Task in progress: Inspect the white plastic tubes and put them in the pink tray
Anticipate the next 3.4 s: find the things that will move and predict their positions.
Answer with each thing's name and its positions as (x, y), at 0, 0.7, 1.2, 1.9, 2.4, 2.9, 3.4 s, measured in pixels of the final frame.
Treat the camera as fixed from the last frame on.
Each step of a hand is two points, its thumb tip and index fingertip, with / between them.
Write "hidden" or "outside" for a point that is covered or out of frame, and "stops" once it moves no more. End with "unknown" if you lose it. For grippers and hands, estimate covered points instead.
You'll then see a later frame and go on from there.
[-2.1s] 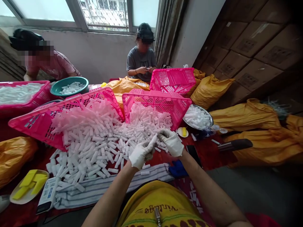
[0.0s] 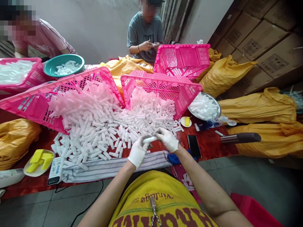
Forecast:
left hand: (150, 141)/(149, 136) (154, 143)/(157, 148) (125, 146)/(127, 143) (140, 140)/(139, 136) (143, 141)/(141, 138) (146, 134)/(146, 132) (155, 142)/(153, 138)
right hand: (153, 135)/(154, 136) (156, 141)/(156, 140) (158, 147)/(159, 146) (152, 145)/(152, 140) (162, 142)/(163, 138) unknown

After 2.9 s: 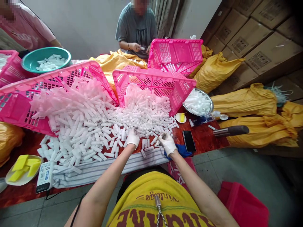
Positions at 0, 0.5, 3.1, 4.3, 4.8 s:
left hand: (142, 132)/(142, 130) (152, 139)/(150, 135) (90, 216)/(88, 214) (141, 138)/(140, 136) (145, 137)/(145, 135)

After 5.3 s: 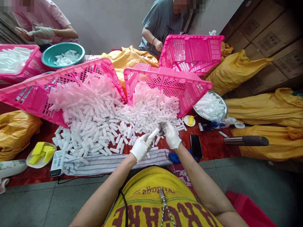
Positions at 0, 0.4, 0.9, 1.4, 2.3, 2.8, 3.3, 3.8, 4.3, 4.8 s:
white plastic tube: (154, 134) (157, 139) (174, 146) (174, 143) (177, 142) hidden hidden hidden hidden hidden
white plastic tube: hidden hidden hidden hidden hidden hidden (143, 136) (143, 138) (160, 137) (158, 135)
left hand: (154, 137)/(154, 139) (153, 140)/(158, 146) (173, 149)/(173, 154) (174, 148)/(172, 147) (172, 148)/(171, 143) (154, 144)/(152, 142) (144, 138)/(143, 137) (147, 138)/(145, 139) (158, 140)/(158, 140) (156, 140)/(154, 134)

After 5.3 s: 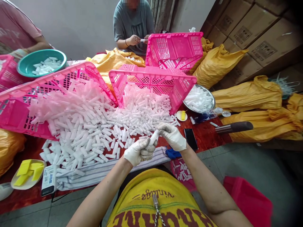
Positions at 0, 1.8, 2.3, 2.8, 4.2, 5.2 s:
white plastic tube: hidden (129, 141) (150, 138) (146, 136) hidden hidden
white plastic tube: hidden hidden hidden hidden (133, 135) (149, 133)
left hand: (151, 139)/(156, 144) (134, 139)/(134, 139) (151, 144)/(149, 142) (148, 140)/(146, 141) (137, 136)/(134, 132) (145, 135)/(148, 142)
right hand: (159, 131)/(158, 131) (153, 138)/(155, 139) (154, 126)/(158, 126) (150, 130)/(152, 131) (156, 134)/(156, 132) (153, 125)/(153, 128)

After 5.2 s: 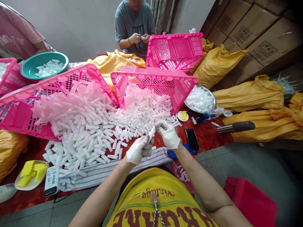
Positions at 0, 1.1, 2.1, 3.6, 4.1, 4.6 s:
white plastic tube: hidden hidden (148, 139) (168, 152) hidden hidden
left hand: (148, 135)/(151, 142) (148, 139)/(149, 137) (151, 139)/(149, 138) (159, 148)/(159, 150) (138, 151)/(138, 146) unknown
right hand: (156, 125)/(156, 127) (167, 135)/(167, 136) (161, 129)/(159, 127) unknown

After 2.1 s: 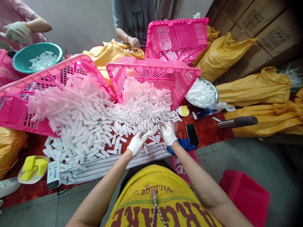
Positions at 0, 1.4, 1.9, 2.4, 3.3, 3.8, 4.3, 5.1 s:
white plastic tube: (146, 136) (167, 148) hidden hidden hidden hidden hidden hidden
white plastic tube: hidden hidden hidden hidden (159, 134) (157, 140) (162, 138) hidden
left hand: (149, 135)/(148, 134) (158, 144)/(157, 147) (136, 147)/(136, 142) unknown

